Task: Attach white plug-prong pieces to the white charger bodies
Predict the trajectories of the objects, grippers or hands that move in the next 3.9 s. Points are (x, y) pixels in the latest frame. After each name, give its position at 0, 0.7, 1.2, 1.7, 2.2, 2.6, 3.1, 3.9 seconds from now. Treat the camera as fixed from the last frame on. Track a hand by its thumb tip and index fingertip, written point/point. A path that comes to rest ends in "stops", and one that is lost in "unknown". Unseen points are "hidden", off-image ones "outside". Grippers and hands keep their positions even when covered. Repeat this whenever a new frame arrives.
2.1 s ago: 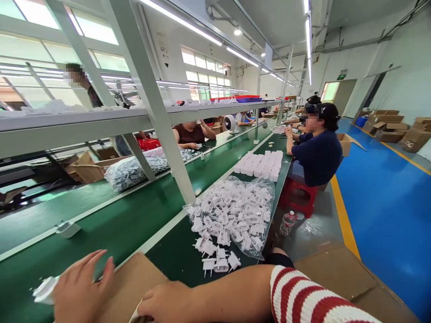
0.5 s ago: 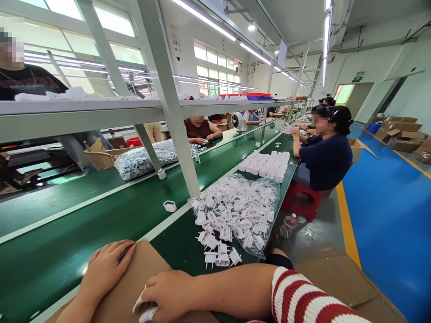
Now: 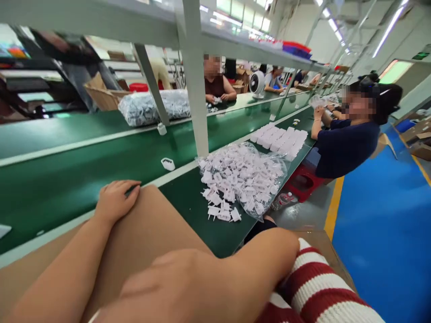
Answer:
white charger body: (168, 164) (168, 164) (168, 164) (150, 174) (150, 177) (171, 219) (180, 217) (183, 216)
white plug-prong piece: hidden hidden (194, 191) (154, 207) (160, 211) (152, 221) (151, 233) (144, 230)
left hand: (139, 187)/(140, 186) (139, 187)/(143, 185) (148, 185)/(140, 168) (134, 181)/(127, 171) (133, 194)/(121, 169) (154, 240)/(136, 215) (146, 239)/(150, 235) (147, 238)/(149, 236)
right hand: outside (201, 194)/(198, 190) (199, 189)/(190, 188) (152, 205)/(157, 200) (149, 212)/(162, 202) (146, 220)/(148, 212) (146, 233)/(136, 230) (137, 230)/(137, 224)

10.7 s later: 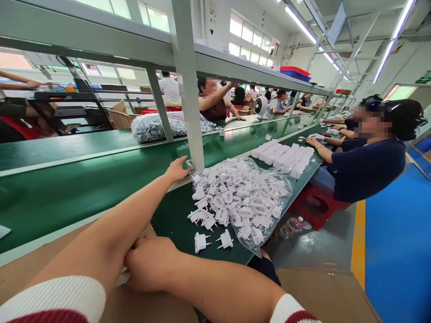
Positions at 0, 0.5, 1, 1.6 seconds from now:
white charger body: hidden (145, 191) (115, 263) (107, 270)
white plug-prong piece: (123, 277) (143, 221) (124, 239) (110, 263)
right hand: (124, 278)/(125, 270) (143, 231)/(140, 223) (110, 246)/(120, 232) (103, 264)/(100, 252)

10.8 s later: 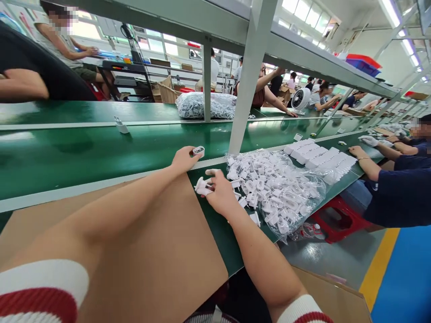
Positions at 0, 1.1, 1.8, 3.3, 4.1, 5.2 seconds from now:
white charger body: (198, 152) (163, 221) (161, 222) hidden hidden hidden
white plug-prong piece: (203, 187) (148, 224) (141, 229) hidden hidden hidden
left hand: (201, 156)/(198, 155) (165, 227)/(168, 222) (165, 227)/(167, 224) unknown
right hand: (200, 191)/(201, 175) (162, 215)/(149, 213) (173, 216)/(168, 221) unknown

